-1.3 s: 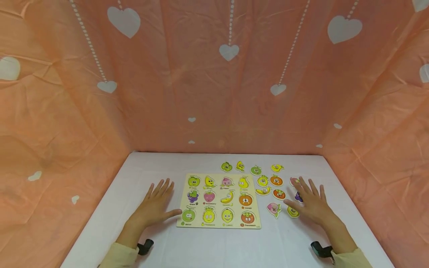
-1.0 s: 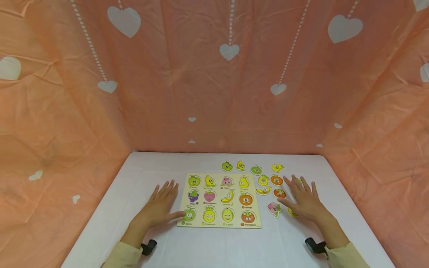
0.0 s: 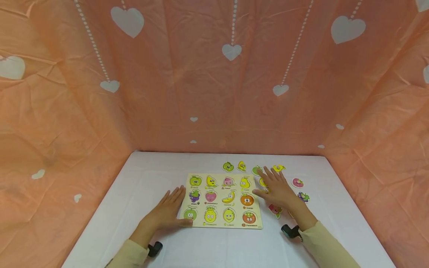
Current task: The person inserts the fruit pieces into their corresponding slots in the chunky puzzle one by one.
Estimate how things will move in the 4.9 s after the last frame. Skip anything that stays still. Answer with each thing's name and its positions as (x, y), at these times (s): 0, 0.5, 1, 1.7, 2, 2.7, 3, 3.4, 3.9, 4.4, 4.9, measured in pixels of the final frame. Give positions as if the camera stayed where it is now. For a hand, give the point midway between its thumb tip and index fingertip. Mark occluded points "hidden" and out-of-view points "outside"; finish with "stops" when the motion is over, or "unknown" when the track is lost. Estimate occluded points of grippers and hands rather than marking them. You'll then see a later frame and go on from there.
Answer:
green apple puzzle piece: (229, 167) (229, 167) (229, 167) (229, 167) (229, 167) (228, 167) (227, 167) (228, 167) (227, 167) (223, 167) (217, 170)
right hand: (253, 181) (243, 178) (237, 173) (228, 166) (226, 165) (225, 166) (225, 166) (226, 166) (226, 166) (222, 166) (214, 169)

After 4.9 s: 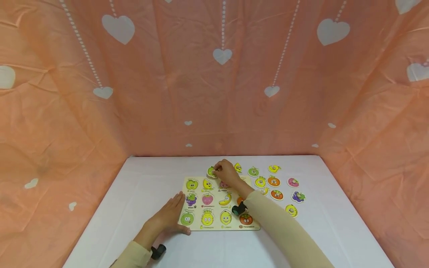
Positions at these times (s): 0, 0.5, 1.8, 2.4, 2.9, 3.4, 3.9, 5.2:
green apple puzzle piece: (212, 172) (204, 175) (192, 182) stops
right hand: (210, 172) (202, 175) (191, 182) (190, 183) (190, 184) (189, 184) (189, 184) (211, 173)

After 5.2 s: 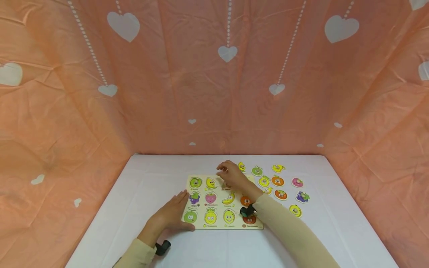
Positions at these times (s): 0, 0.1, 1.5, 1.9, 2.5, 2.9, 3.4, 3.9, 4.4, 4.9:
yellow mango puzzle piece: (241, 167) (241, 167) (241, 167) (241, 166) (241, 166) (240, 166) (236, 166) (230, 168) (223, 171) (218, 174)
right hand: (214, 172) (216, 171) (238, 165) (238, 166) (238, 166) (238, 165) (233, 165) (227, 168) (220, 171) (215, 175)

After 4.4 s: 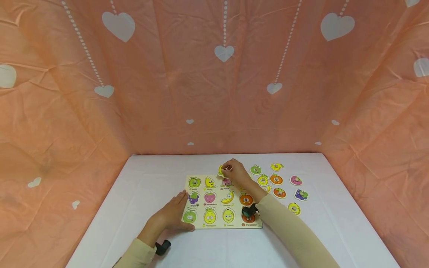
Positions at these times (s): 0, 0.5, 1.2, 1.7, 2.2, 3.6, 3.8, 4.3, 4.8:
yellow mango puzzle piece: (222, 170) (217, 174) (210, 179) stops
right hand: (219, 171) (213, 174) (207, 180) (206, 182) (206, 182) (206, 183) (207, 183) (211, 181) (218, 179)

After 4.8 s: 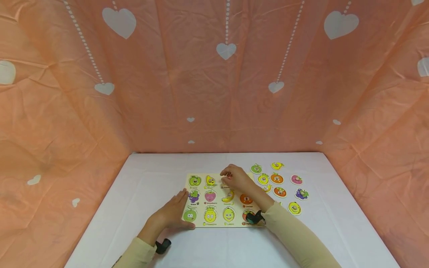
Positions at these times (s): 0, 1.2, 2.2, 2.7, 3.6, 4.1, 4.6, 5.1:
pink peach puzzle piece: (275, 205) (275, 205) (275, 205) (275, 205) (274, 207) (272, 207) (267, 203) (260, 196)
right hand: (218, 178) (247, 181) (267, 197) (269, 207) (271, 208) (270, 206) (264, 202) (258, 197)

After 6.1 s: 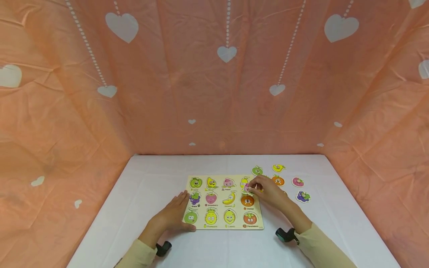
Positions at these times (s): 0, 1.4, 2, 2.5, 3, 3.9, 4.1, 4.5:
pink peach puzzle piece: (249, 188) (234, 181) (230, 180) stops
right hand: (246, 190) (231, 183) (228, 181) (225, 182) stops

